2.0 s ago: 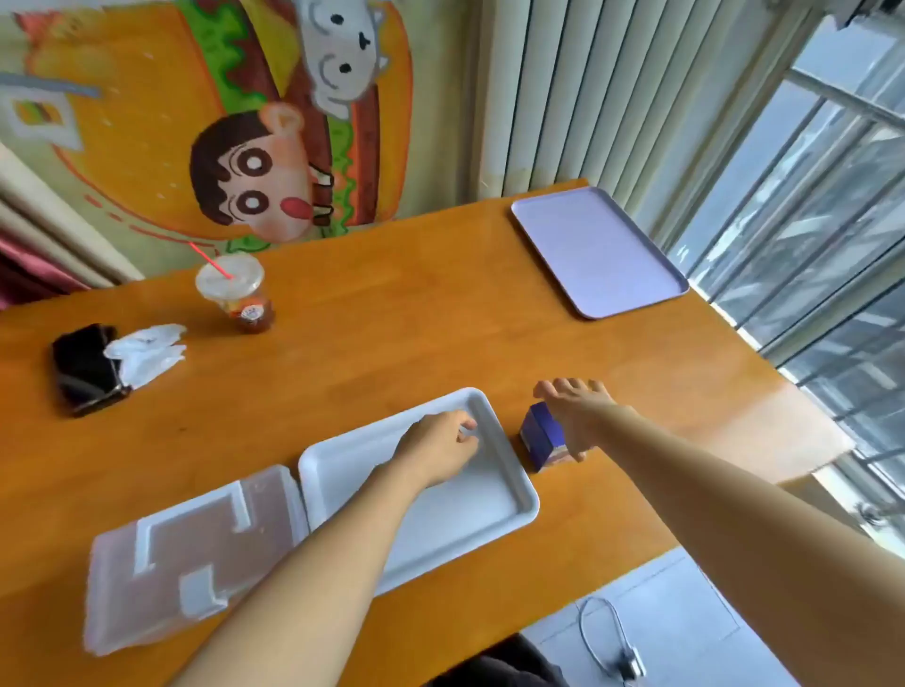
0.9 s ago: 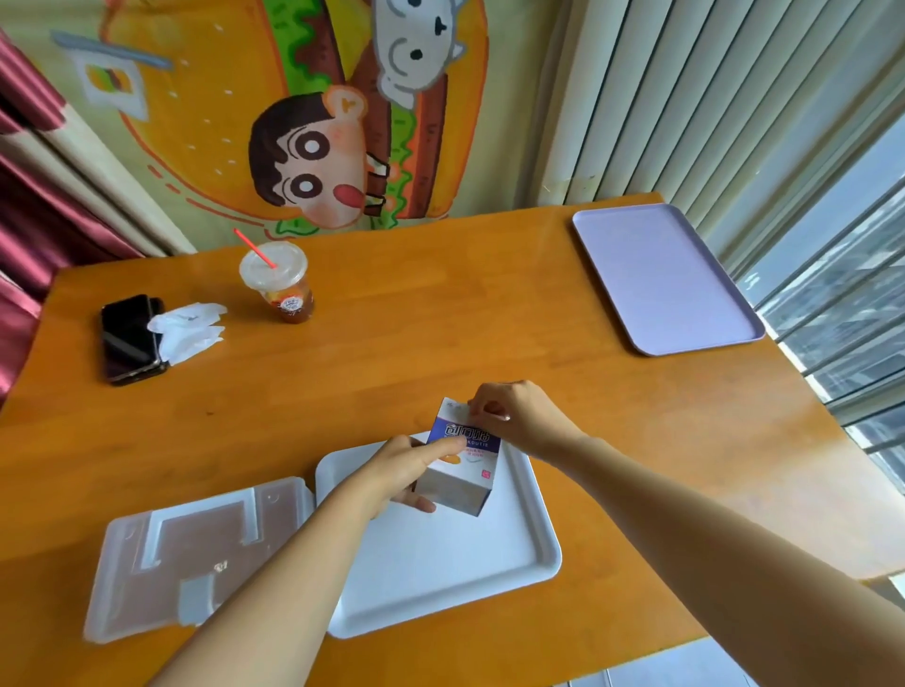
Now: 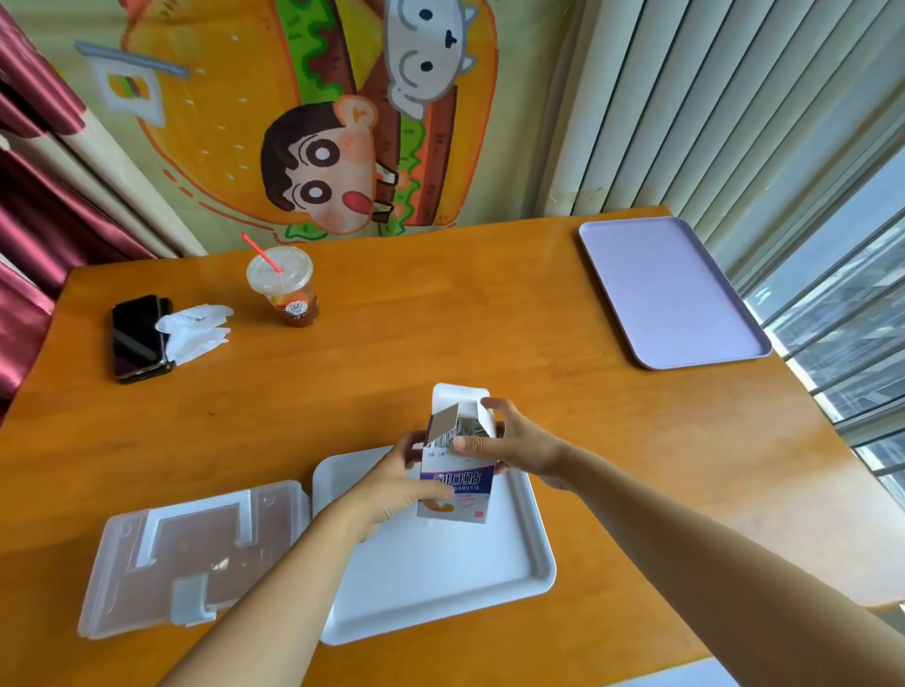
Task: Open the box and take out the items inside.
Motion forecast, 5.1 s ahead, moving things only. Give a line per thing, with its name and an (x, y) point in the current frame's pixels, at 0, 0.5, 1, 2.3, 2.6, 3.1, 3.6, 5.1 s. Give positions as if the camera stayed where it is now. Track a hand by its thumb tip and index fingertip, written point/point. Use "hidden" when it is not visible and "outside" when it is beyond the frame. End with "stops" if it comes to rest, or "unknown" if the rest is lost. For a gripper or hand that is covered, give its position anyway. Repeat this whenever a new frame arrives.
blue and white bandage carton: (458, 467) (439, 458) (441, 469) stops
clear plastic storage box: (195, 555) (195, 555) (195, 555) (209, 562) (209, 567) (220, 548) (228, 547) (192, 582)
left hand: (459, 487)/(442, 437) (410, 451)/(401, 472) (210, 488)/(218, 483) (198, 593)/(144, 524) (188, 586)/(123, 533) (139, 562)/(123, 535) (127, 581)/(128, 522) (351, 505)/(347, 497)
right hand: (453, 447)/(473, 411) (467, 441)/(464, 387) (247, 563)/(234, 484) (239, 571)/(237, 566) (179, 553)/(185, 516) (188, 465)/(214, 476) (270, 427)/(262, 434) (434, 482)/(436, 464)

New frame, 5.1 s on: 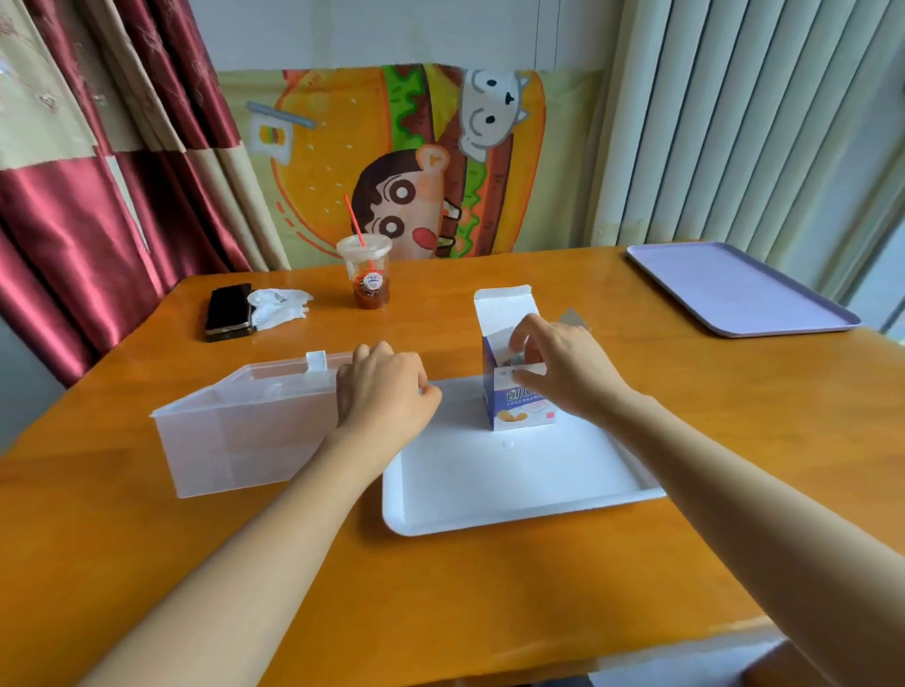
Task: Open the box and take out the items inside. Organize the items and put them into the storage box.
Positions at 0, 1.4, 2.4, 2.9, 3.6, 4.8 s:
blue and white bandage carton: (518, 385) (501, 373) (442, 379) stops
stack of wrapped bandages: hidden hidden (550, 398) (530, 418) (546, 410) (547, 412)
left hand: (430, 372)/(424, 376) (493, 417)/(471, 342) (465, 413)/(388, 364) (533, 434)/(514, 416) (483, 416)/(508, 421) (524, 430)/(521, 414)
right hand: (516, 372)/(519, 345) (515, 335)/(525, 343) (569, 377)/(572, 385) (525, 398)/(536, 409) (542, 404)/(533, 404) (542, 408)/(535, 405)

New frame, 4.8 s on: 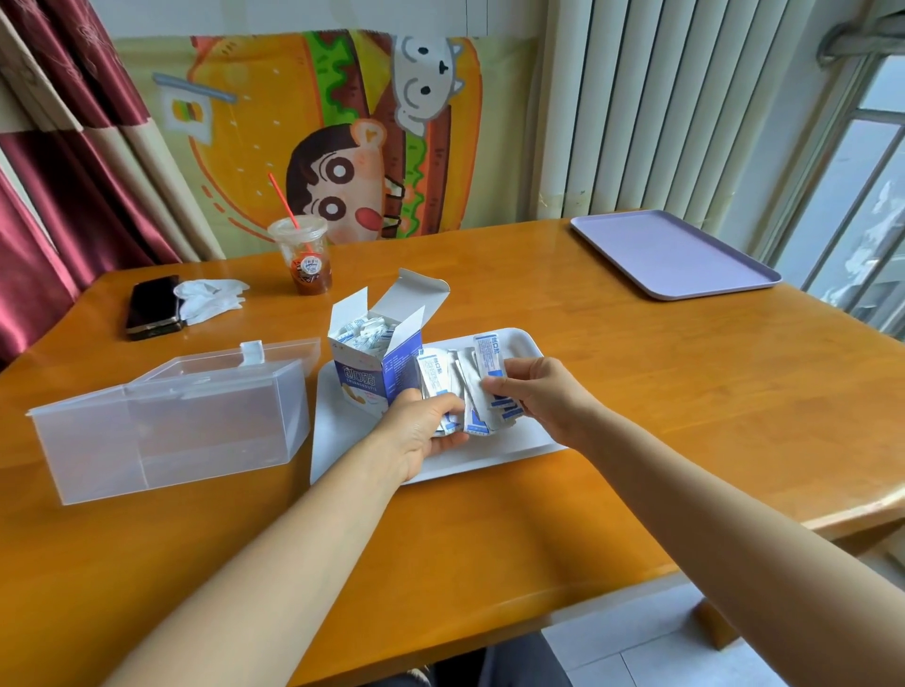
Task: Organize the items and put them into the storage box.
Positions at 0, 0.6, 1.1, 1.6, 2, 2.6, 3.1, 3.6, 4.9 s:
stack of wrapped bandages: (489, 385) (502, 377) (515, 371) (514, 365) (509, 392) (506, 403) (479, 412) (459, 426) (460, 414)
stack of wrapped bandages: (440, 388) (453, 390) (450, 395) (435, 388) (461, 388) (449, 386) (422, 414) hidden (378, 445)
left hand: (466, 405)/(463, 389) (489, 403)/(476, 392) (468, 390)/(467, 395) (445, 369)/(469, 390) (484, 392)/(486, 381) (480, 400)/(472, 381) (424, 427)/(402, 404) (463, 426)/(450, 400) (458, 407)/(457, 408)
right hand: (483, 382)/(478, 379) (490, 374)/(481, 372) (505, 371)/(497, 374) (500, 363)/(491, 350) (491, 386)/(480, 387) (484, 400)/(485, 407) (491, 410)/(514, 411) (463, 430)/(458, 412) (464, 419)/(464, 415)

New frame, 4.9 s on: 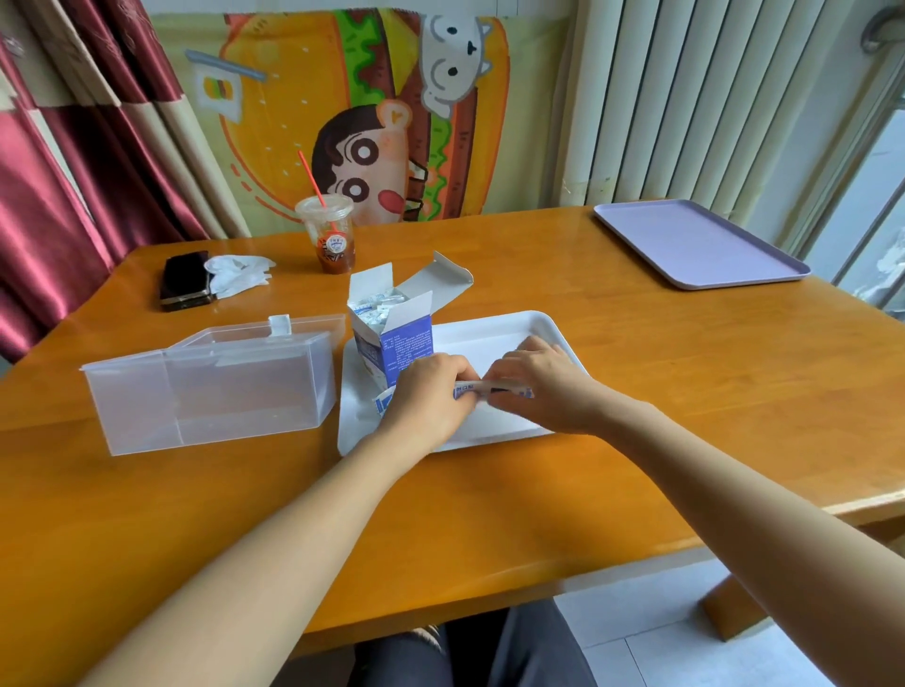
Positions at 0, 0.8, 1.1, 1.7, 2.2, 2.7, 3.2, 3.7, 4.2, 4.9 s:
stack of wrapped bandages: (484, 388) (223, 403) (205, 411) (183, 485) stops
stack of wrapped bandages: (385, 401) (385, 401) (385, 401) (385, 401) (385, 401) (385, 401) (385, 401) (385, 401) (442, 407) (446, 405)
left hand: (481, 383)/(479, 384) (173, 397)/(187, 393) (111, 420)/(117, 396) (116, 433)/(110, 391) (118, 433)/(109, 392) (120, 426)/(107, 395) (272, 337)/(287, 334) (399, 404)/(425, 387) (417, 396)/(428, 392) (439, 419)/(439, 412)
right hand: (486, 394)/(486, 391) (255, 399)/(271, 415) (214, 409)/(233, 399) (194, 473)/(206, 450) (208, 462)/(209, 452) (187, 413)/(208, 424) (337, 326)/(333, 348) (450, 418)/(443, 402) (472, 400)/(474, 396) (464, 414)/(466, 412)

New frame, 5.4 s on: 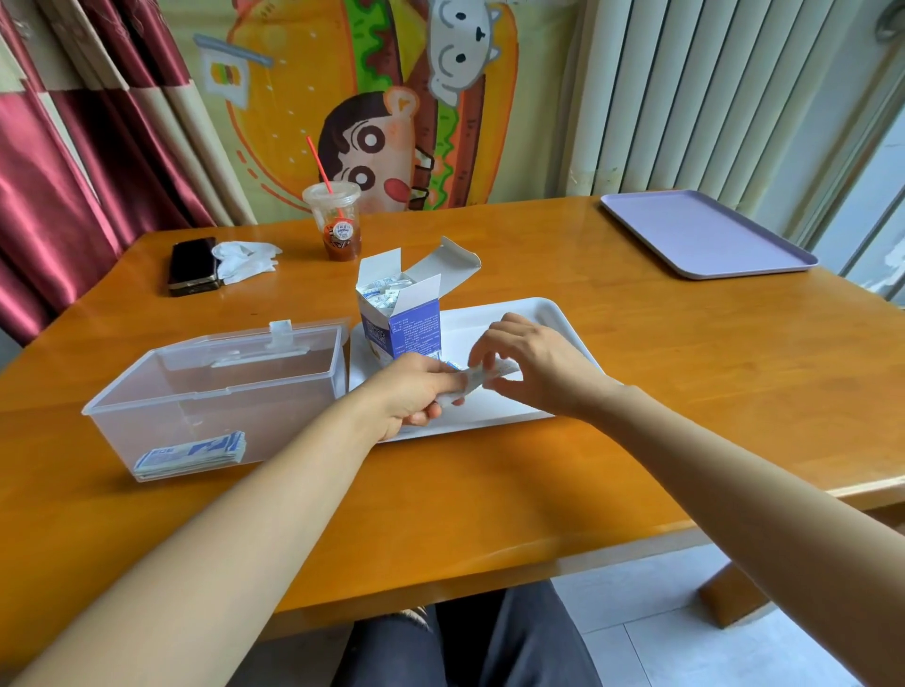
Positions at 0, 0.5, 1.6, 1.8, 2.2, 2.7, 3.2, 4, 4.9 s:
stack of wrapped bandages: (474, 380) (479, 392) (451, 384) (451, 379) (458, 397) (448, 395) (444, 397) (441, 394) (434, 381)
left hand: (467, 377)/(466, 388) (472, 400)/(471, 391) (440, 409)/(426, 378) (415, 416)/(422, 381) (423, 418)/(432, 392) (416, 382)/(431, 379) (397, 394)/(407, 379) (398, 371)/(400, 374) (418, 407)/(411, 373)
right hand: (484, 379)/(474, 360) (502, 395)/(494, 390) (467, 389)/(463, 371) (487, 377)/(485, 366) (495, 394)/(484, 384) (462, 391)/(448, 365) (465, 398)/(453, 379) (460, 402)/(447, 355) (449, 395)/(452, 377)

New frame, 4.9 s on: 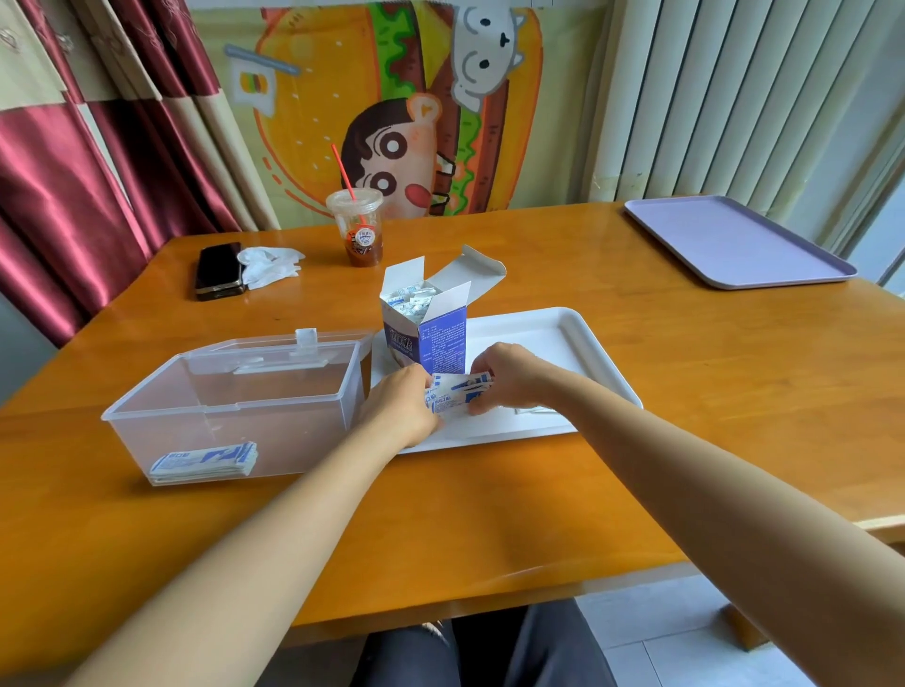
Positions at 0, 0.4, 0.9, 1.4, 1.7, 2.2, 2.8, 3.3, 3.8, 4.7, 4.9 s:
stack of wrapped bandages: (455, 391) (469, 402) (467, 404) (439, 366) (311, 296) (225, 413) (217, 456) stops
left hand: (439, 418)/(432, 383) (453, 413)/(442, 391) (452, 404)/(450, 396) (429, 361)/(430, 356) (282, 306)/(278, 295) (132, 402)/(141, 405) (135, 416)/(138, 423) (138, 411)/(140, 422) (136, 406)/(135, 411) (478, 383)/(491, 382) (502, 400)/(512, 387)
right hand: (471, 407)/(473, 388) (486, 415)/(488, 389) (478, 407)/(475, 401) (452, 359)/(460, 368) (339, 283)/(349, 309) (235, 395)/(249, 411) (219, 430)/(211, 431) (257, 415)/(275, 402) (244, 403)/(263, 398) (544, 391)/(531, 378) (554, 409)/(549, 380)

